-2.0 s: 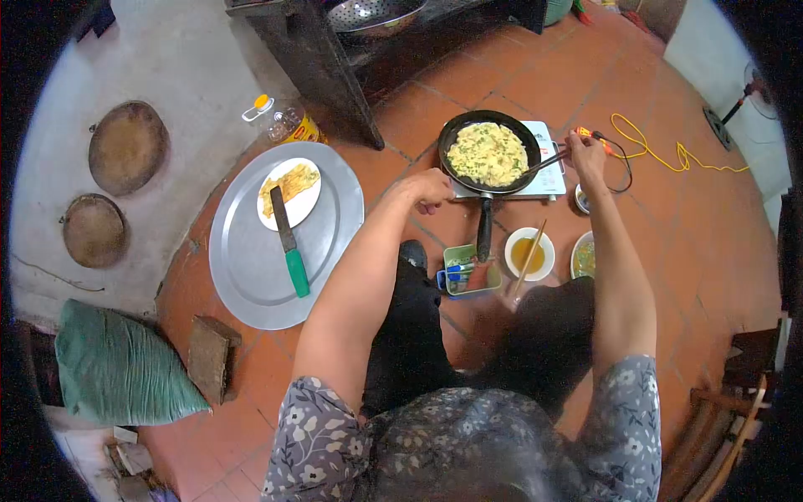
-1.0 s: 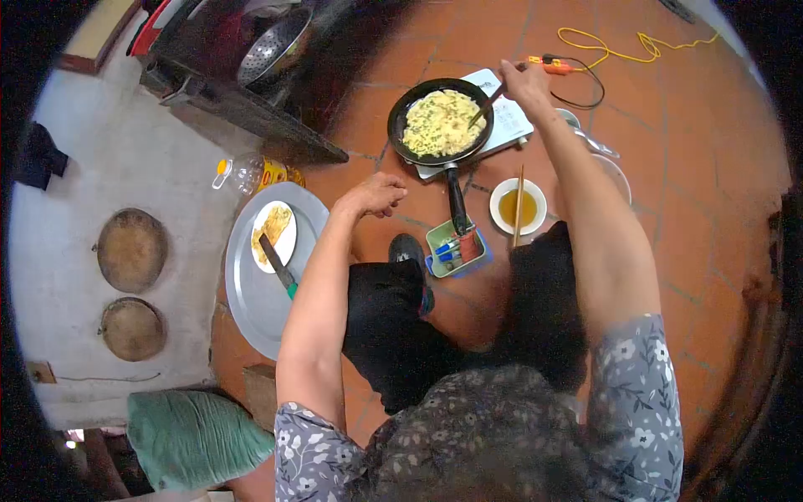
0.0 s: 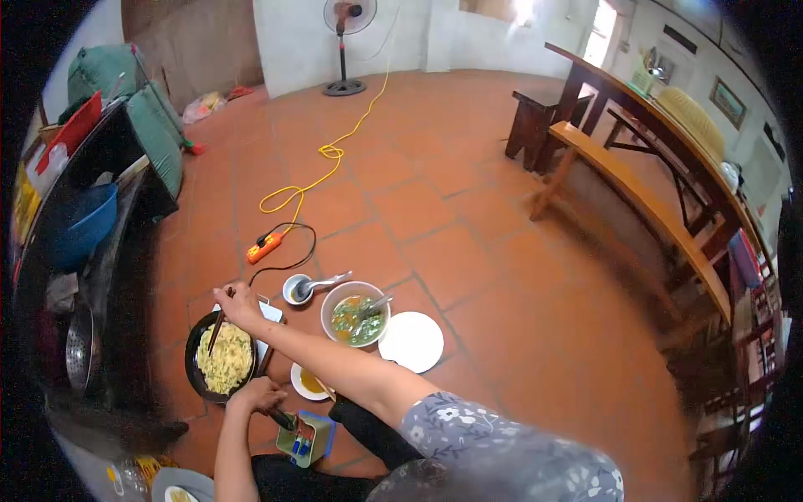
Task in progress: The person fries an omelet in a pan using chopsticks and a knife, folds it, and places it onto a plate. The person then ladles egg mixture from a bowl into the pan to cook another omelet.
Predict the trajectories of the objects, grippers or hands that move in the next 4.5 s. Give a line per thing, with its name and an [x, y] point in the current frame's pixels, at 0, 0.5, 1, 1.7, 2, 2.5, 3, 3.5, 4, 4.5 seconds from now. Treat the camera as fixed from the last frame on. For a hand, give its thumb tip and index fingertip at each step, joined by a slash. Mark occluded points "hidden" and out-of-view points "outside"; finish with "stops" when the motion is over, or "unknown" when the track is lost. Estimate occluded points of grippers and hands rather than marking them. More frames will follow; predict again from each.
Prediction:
left hand: [286, 395]/[276, 401] [288, 402]/[284, 398] [294, 401]/[287, 398] [303, 394]/[294, 389] [308, 388]/[299, 380] [311, 385]/[305, 378] [309, 385]/[303, 380] [311, 389]/[304, 380] [312, 397]/[303, 390] [312, 404]/[304, 396]
right hand: [214, 289]/[223, 304] [218, 295]/[222, 308] [222, 291]/[226, 304] [226, 290]/[228, 304] [229, 288]/[234, 302] [233, 288]/[237, 301] [230, 287]/[235, 302] [232, 287]/[237, 301] [229, 291]/[234, 303] [228, 293]/[232, 306]

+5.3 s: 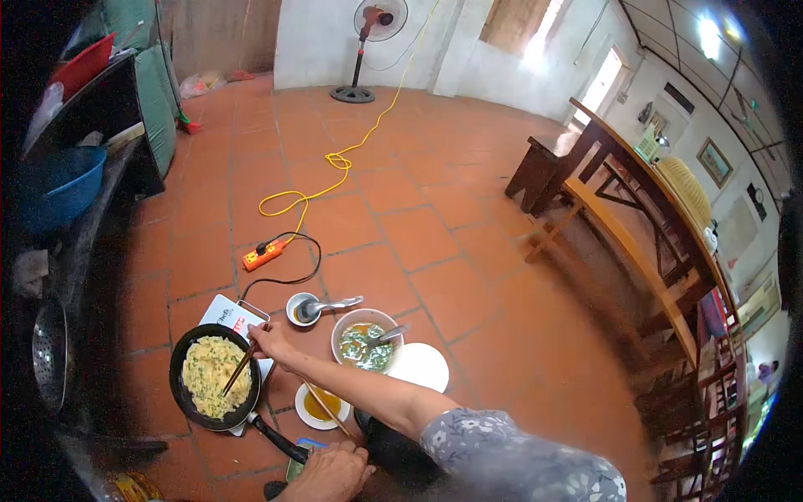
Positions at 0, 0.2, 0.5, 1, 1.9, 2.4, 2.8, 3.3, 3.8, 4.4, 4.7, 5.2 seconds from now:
dark wooden chopsticks: [240, 369] [240, 372] [243, 376] [243, 347] [197, 350] [202, 349] [215, 347] [219, 378] [225, 387] [197, 356] [207, 352] [222, 360]
left hand: [374, 469]/[358, 461] [375, 479]/[359, 475] [354, 495]/[350, 492] outside outside/[316, 497] outside/[307, 499] outside/[306, 499] outside/[309, 498] outside/[308, 498] outside/[308, 498] outside/[309, 497] outside/[314, 496]
right hand: [248, 326]/[249, 337] [248, 327]/[249, 341] [251, 328]/[251, 342] [257, 312]/[254, 320] [203, 325]/[203, 330] [207, 327]/[207, 331] [222, 324]/[224, 330] [217, 352]/[223, 356] [224, 368]/[228, 371] [206, 338]/[207, 340] [215, 334]/[217, 336] [222, 343]/[229, 345]

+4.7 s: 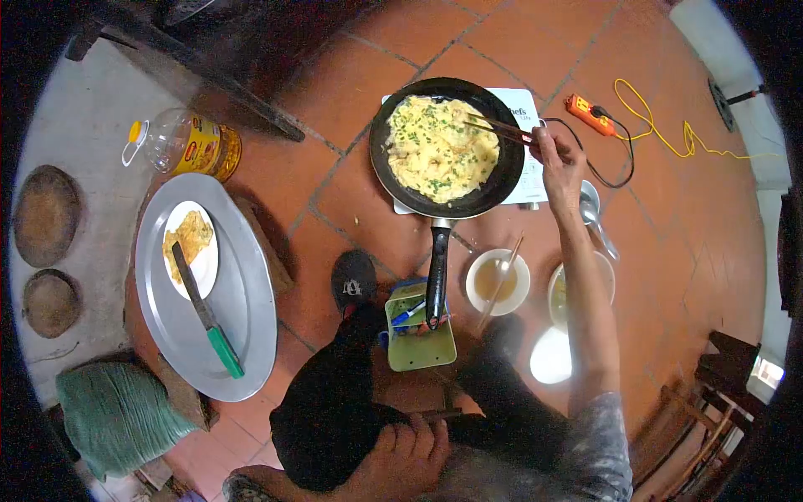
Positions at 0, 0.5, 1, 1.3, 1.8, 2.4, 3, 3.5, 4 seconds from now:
dark wooden chopsticks: [504, 131] [532, 170] [471, 191] [452, 178] [521, 157] [557, 161] [628, 277] [590, 316] [566, 248]
left hand: [435, 445]/[440, 424] [439, 451]/[445, 427] [435, 447]/[439, 423] [429, 444]/[431, 422] [437, 448]/[441, 425] [445, 463]/[467, 441] [457, 474]/[475, 448] [456, 496]/[462, 476] [447, 473]/[457, 456]
right hand: [542, 133]/[534, 134] [566, 164]/[559, 170] [499, 181]/[493, 184] [488, 173]/[482, 173] [561, 160]/[553, 160] [574, 166]/[570, 161] [657, 266]/[635, 264] [670, 302]/[637, 298] [618, 269]/[616, 257]

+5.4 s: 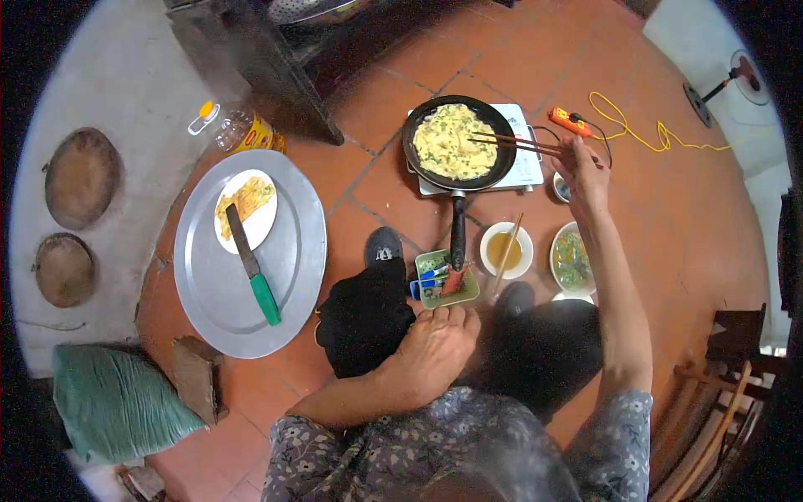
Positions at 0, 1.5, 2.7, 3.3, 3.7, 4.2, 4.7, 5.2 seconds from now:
dark wooden chopsticks: [522, 144] [463, 172] [502, 124] [500, 113] [504, 120] [507, 120] [482, 142] [482, 108]
green-handled knife: [250, 265] [237, 258] [407, 150] [435, 150] [433, 146] [429, 120] [434, 138] [422, 131]
left hand: [463, 339]/[465, 313] [267, 284]/[255, 283] [417, 192]/[408, 182] [429, 196]/[450, 212] [430, 186]/[444, 210] [419, 152]/[441, 182] [426, 175]/[445, 197] [413, 170]/[434, 196]
right hand: [578, 138]/[566, 141] [477, 202]/[476, 194] [511, 120]/[510, 121] [517, 110]/[512, 111] [521, 114]/[519, 118] [519, 114]/[519, 116] [496, 131]/[493, 134] [502, 104]/[497, 106]

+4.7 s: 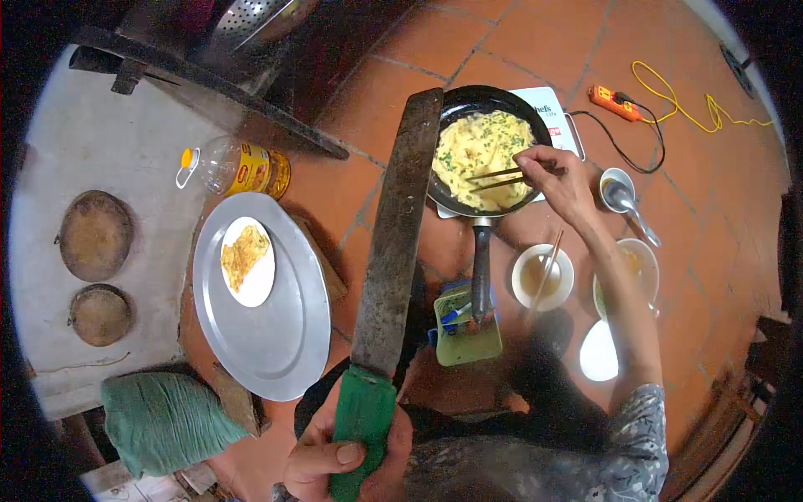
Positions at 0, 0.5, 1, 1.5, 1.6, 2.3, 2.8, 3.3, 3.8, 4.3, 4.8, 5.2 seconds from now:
dark wooden chopsticks: [504, 177] [502, 125] [535, 141] [505, 174] [497, 180] [516, 125] [534, 142] [539, 149] [554, 156] [551, 154] [549, 159] [549, 189]
green-handled knife: [385, 307] [370, 291] [372, 297] [377, 303] [376, 304] [371, 301] [371, 308] [371, 323] [389, 321] [389, 320] [393, 319] [409, 311]
large yellow omelet with scallions: [484, 159] [476, 151] [483, 156] [481, 163] [479, 164] [471, 148] [476, 154] stops
left hand: [350, 433]/[394, 418] [329, 433]/[376, 423] [335, 427]/[381, 421] [338, 435]/[384, 423] [338, 433]/[385, 421] [338, 425]/[384, 417] [338, 433]/[378, 422] [342, 441]/[367, 372] [362, 443]/[378, 360] [360, 445]/[379, 362] [365, 442]/[383, 362] [395, 394]/[404, 351]
right hand: [523, 161]/[521, 162] [531, 120]/[524, 119] [551, 139]/[551, 137] [533, 160]/[528, 157] [521, 165]/[516, 165] [544, 122]/[538, 119] [557, 139]/[555, 139] [567, 146]/[564, 144] [588, 152]/[583, 152] [585, 149]/[578, 150] [583, 153]/[577, 154] [579, 195]/[570, 186]

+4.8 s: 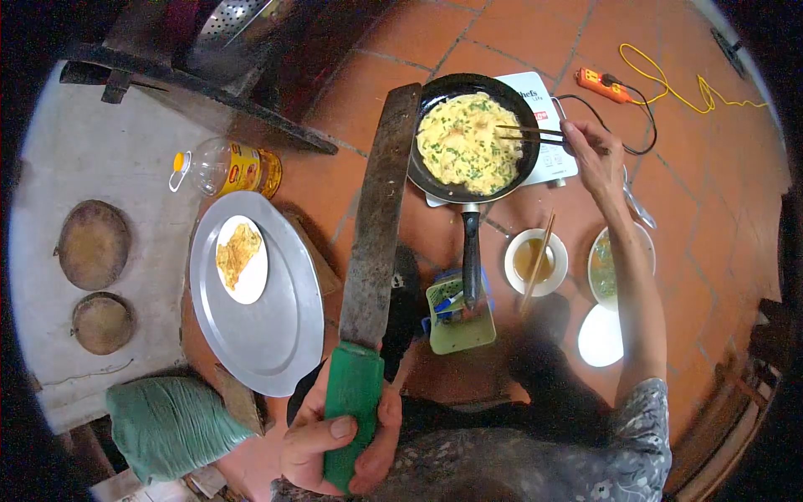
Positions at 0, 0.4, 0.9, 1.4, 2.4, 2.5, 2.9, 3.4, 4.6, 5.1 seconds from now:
dark wooden chopsticks: [534, 136] [534, 164] [537, 198] [543, 194] [532, 192] [520, 184] [513, 176] [534, 136] [538, 141] [546, 137]
green-handled knife: [368, 292] [386, 286] [430, 285] [483, 254] [480, 225] [480, 225] [477, 222] [467, 187] [451, 174] [453, 175]
large yellow omelet with scallions: [469, 143] [469, 143] [469, 143] [469, 143] [469, 143] [469, 143] [467, 129] [466, 117] stops
left hand: [338, 424]/[362, 341] [373, 374]/[385, 331] [427, 343]/[426, 312] [483, 287]/[481, 275] [492, 247]/[484, 239] [492, 248]/[484, 239] [488, 244]/[483, 239] [484, 217]/[474, 205] [464, 198]/[457, 190] [466, 198]/[460, 189]
right hand: [568, 127]/[563, 129] [566, 167]/[556, 160] [561, 221]/[557, 210] [572, 211]/[569, 205] [568, 221]/[562, 211] [550, 227]/[546, 216] [538, 223]/[537, 211] [584, 153]/[571, 150] [591, 149]/[581, 146] [598, 148]/[587, 145]

